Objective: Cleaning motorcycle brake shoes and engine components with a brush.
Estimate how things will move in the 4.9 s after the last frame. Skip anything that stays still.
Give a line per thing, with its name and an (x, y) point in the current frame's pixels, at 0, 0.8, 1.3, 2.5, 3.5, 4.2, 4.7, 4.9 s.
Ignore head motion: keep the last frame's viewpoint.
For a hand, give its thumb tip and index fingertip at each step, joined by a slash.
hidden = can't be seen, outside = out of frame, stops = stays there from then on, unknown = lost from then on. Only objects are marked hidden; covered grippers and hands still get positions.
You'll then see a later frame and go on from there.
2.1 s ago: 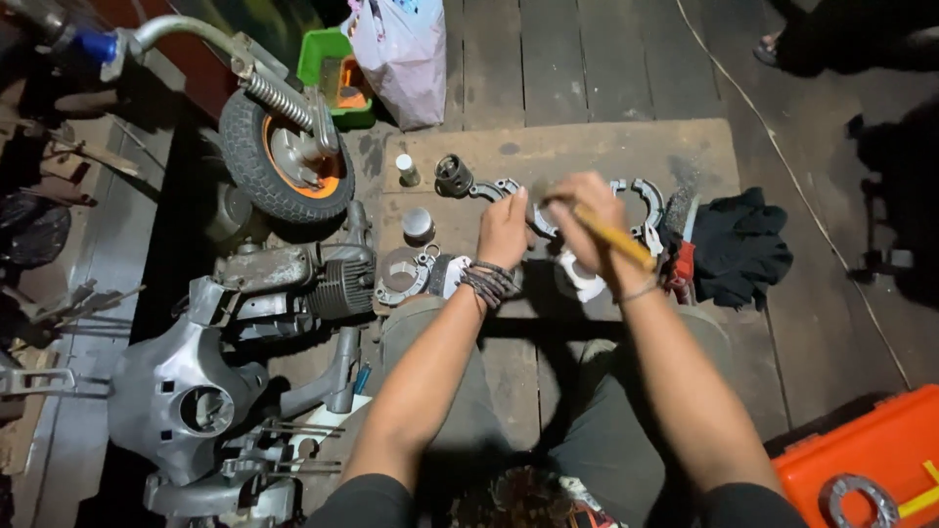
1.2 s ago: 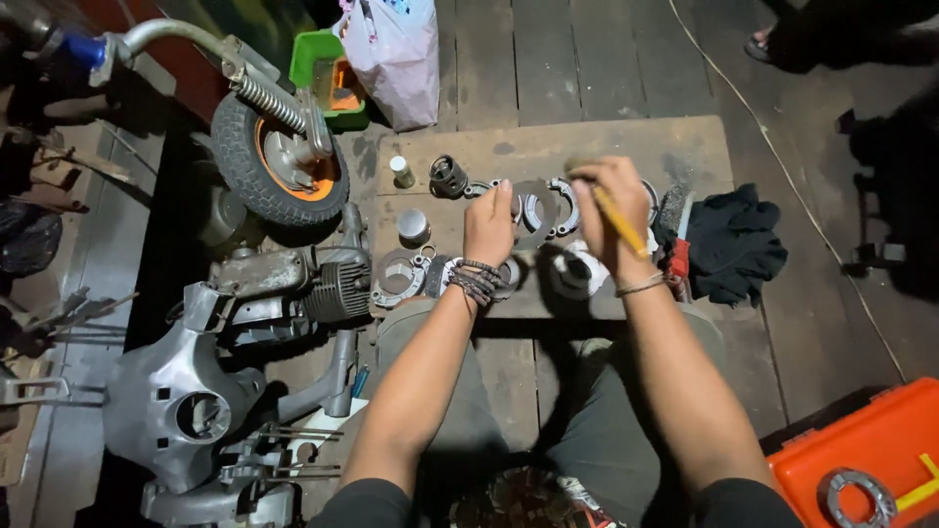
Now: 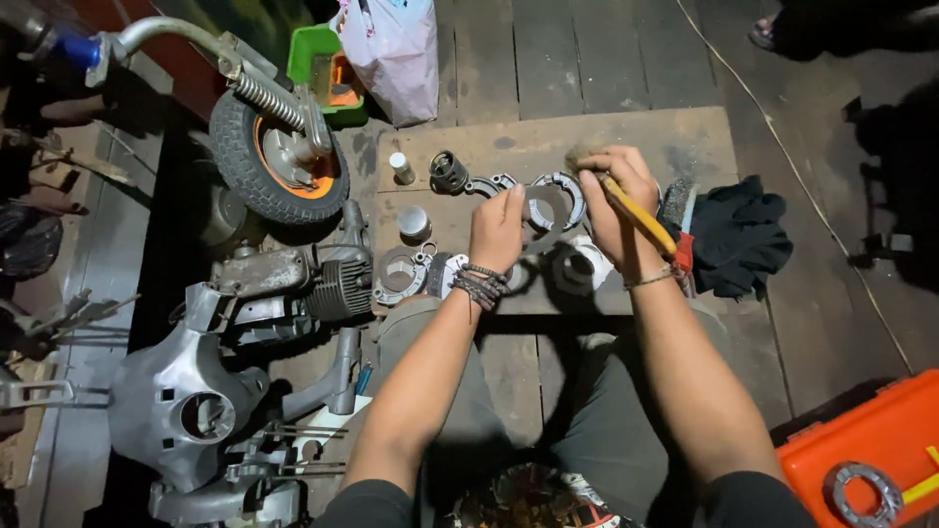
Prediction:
yellow-handled brush: (622, 201) (618, 208) (594, 230) (620, 206) (585, 223) (583, 226) (613, 206) (617, 224)
left hand: (518, 188)/(526, 224) (513, 187)/(521, 223) (498, 186)/(510, 224) (503, 188)/(516, 227) (511, 186)/(516, 229) (514, 187)/(517, 228) (509, 188)/(518, 228) (499, 182)/(513, 216)
right hand: (583, 171)/(578, 164) (576, 180)/(572, 173) (549, 208)/(543, 207) (574, 182)/(570, 178) (540, 201)/(537, 197) (544, 211)/(537, 204) (577, 179)/(569, 171) (568, 198)/(560, 193)

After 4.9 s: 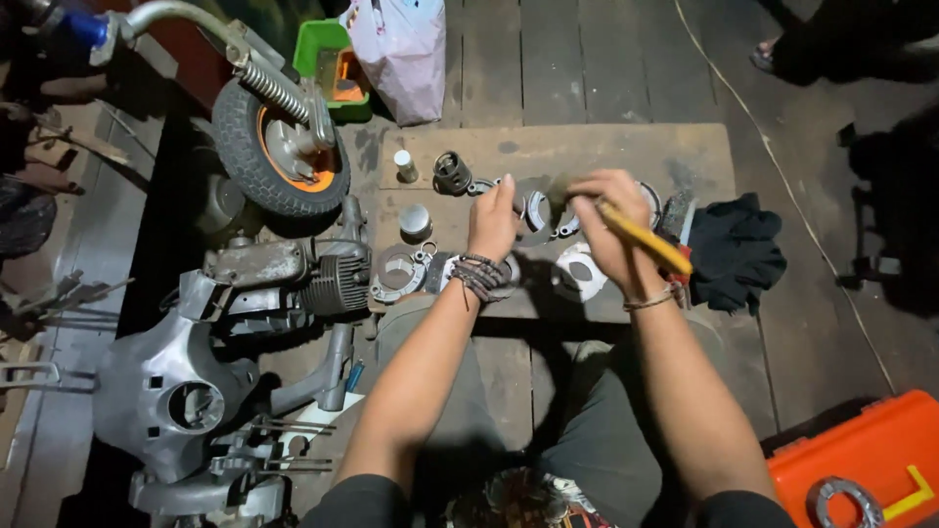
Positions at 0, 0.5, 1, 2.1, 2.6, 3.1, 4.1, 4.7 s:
yellow-handled brush: (622, 224) (609, 218) (608, 213) (597, 210) (612, 202) (623, 207) (590, 215) (592, 236)
flat metal clutch plate ring: (533, 213) (538, 214) (534, 214) (527, 205) (513, 201) (539, 195) (532, 233) (526, 222)
left hand: (505, 180)/(517, 214) (511, 185)/(522, 226) (504, 183)/(518, 221) (497, 177)/(517, 211) (478, 177)/(503, 204) (497, 175)/(510, 190) (519, 176)/(512, 177) (507, 185)/(510, 184)
right hand: (574, 197)/(566, 192) (564, 194)/(557, 186) (582, 186)/(578, 177) (555, 202)/(550, 198) (575, 180)/(570, 176) (569, 200)/(570, 197) (561, 188)/(557, 184) (549, 210)/(544, 197)

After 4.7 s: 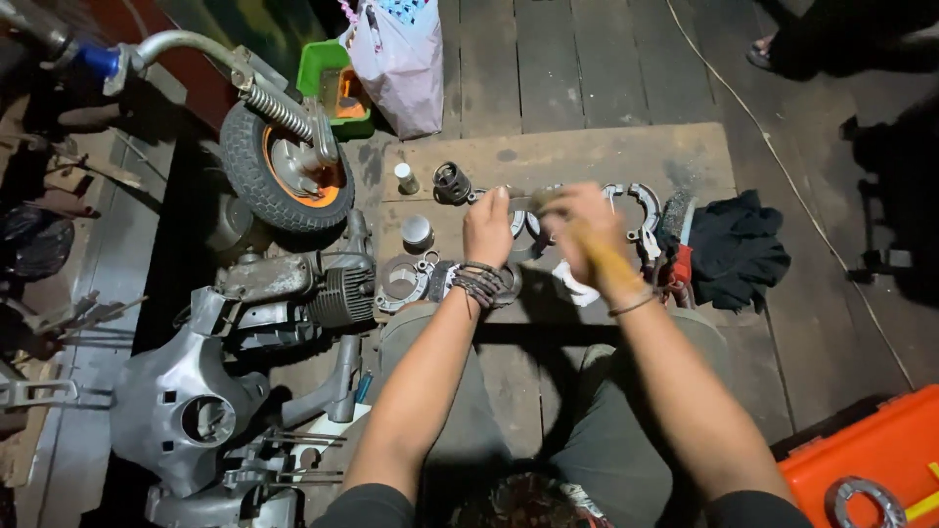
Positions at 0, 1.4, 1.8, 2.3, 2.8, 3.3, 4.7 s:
yellow-handled brush: (587, 239) (568, 217) (652, 194) (614, 223) (587, 235) (589, 213) (624, 208)
right hand: (543, 215)/(538, 203) (532, 212)/(529, 209) (616, 167)/(613, 164) (565, 199)/(560, 195) (538, 219)/(533, 216) (542, 202)/(537, 201) (578, 184)/(573, 183)

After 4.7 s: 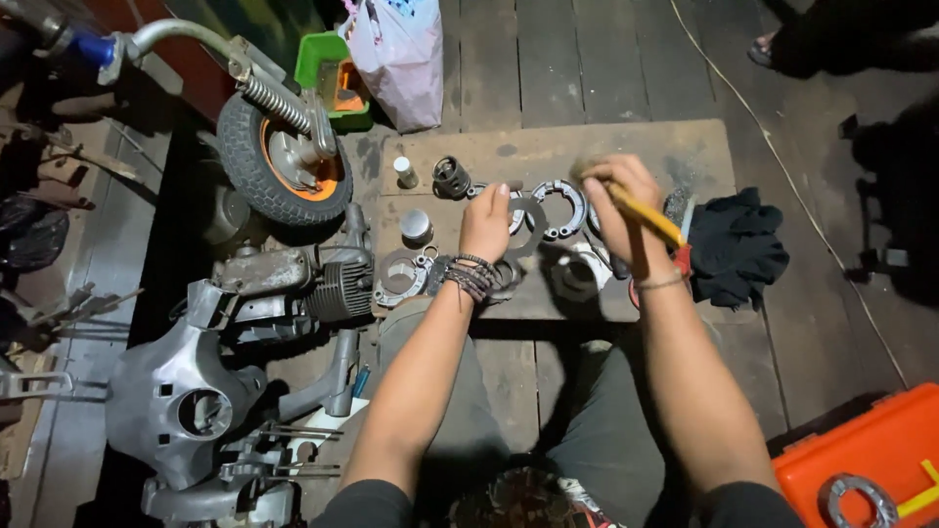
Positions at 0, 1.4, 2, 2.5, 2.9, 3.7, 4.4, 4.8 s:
yellow-handled brush: (631, 204) (605, 207) (609, 202) (612, 199) (607, 211) (637, 195) (633, 209) (629, 213)
flat metal clutch plate ring: (518, 227) (519, 208) (520, 201) (513, 201) (509, 197) (545, 219) (526, 218) (516, 207)
left hand: (501, 188)/(513, 190) (495, 179)/(517, 179) (486, 175)/(511, 164) (477, 175)/(500, 164) (475, 171)/(491, 163) (513, 184)/(531, 201) (498, 182)/(514, 193) (492, 176)/(509, 192)
right hand: (584, 180)/(580, 178) (553, 199)/(548, 200) (556, 197)/(551, 194) (561, 188)/(554, 185) (555, 194)/(551, 193) (576, 213)/(576, 210) (584, 184)/(579, 184) (573, 199)/(568, 197)

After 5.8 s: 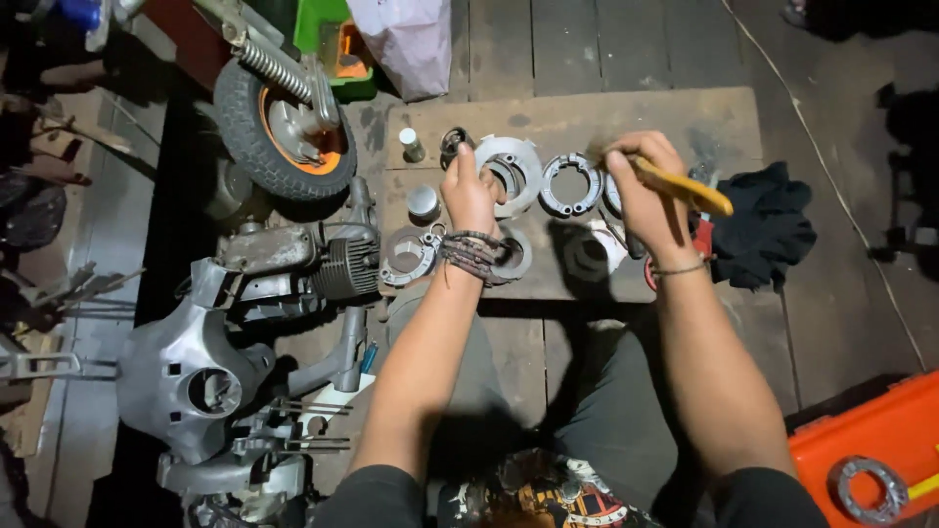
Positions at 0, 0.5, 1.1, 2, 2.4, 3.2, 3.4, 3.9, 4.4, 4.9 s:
yellow-handled brush: (660, 176) (599, 220) (550, 236) (584, 226) (571, 231) (631, 186) (622, 189) (644, 185) (653, 190) (636, 184)
flat metal clutch plate ring: (505, 176) (492, 171) (469, 156) (481, 170) (477, 164) (491, 170) (508, 175) (509, 177) (530, 192) (550, 204)
left hand: (461, 145)/(478, 147) (444, 141)/(465, 150) (412, 140)/(441, 147) (429, 146)/(450, 145) (427, 144)/(445, 143) (445, 138)/(466, 145) (468, 143)/(484, 154) (468, 142)/(487, 155) (501, 156)/(517, 172) (524, 168)/(534, 176)
right hand: (612, 156)/(608, 155) (546, 197)/(538, 196) (521, 240)/(530, 239) (538, 215)/(539, 219) (526, 223)/(526, 225) (581, 177)/(576, 174) (567, 185)/(560, 182) (595, 172)/(595, 166) (598, 177)/(590, 168) (584, 178)/(576, 168)

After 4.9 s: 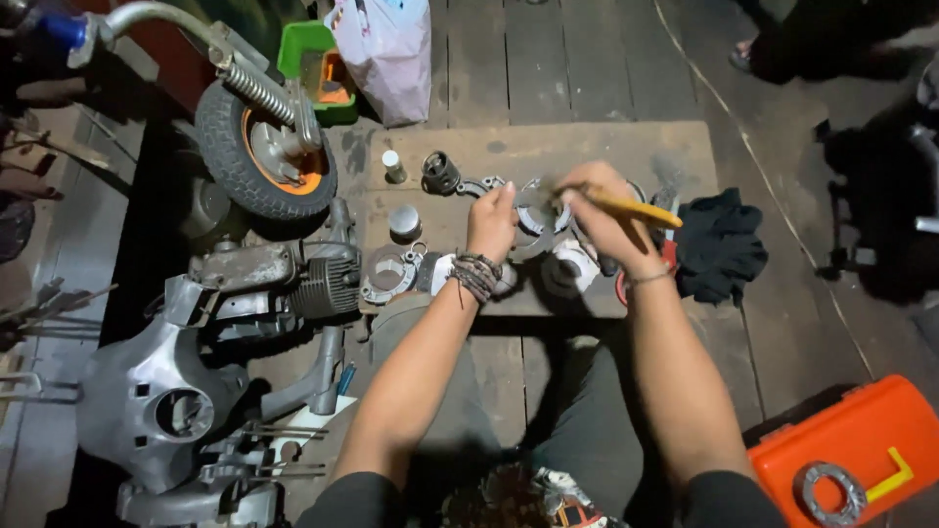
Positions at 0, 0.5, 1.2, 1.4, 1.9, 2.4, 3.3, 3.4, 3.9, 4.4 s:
yellow-handled brush: (613, 204) (634, 192) (623, 192) (602, 208) (601, 206) (589, 208) (627, 200) (595, 210) (612, 199) (651, 185)
right hand: (565, 197)/(558, 188) (588, 178)/(579, 170) (574, 184)/(567, 177) (551, 210)/(545, 204) (552, 208)/(557, 203) (559, 204)/(560, 205) (579, 180)/(570, 176) (550, 208)/(547, 203) (574, 180)/(568, 176) (607, 164)/(598, 158)

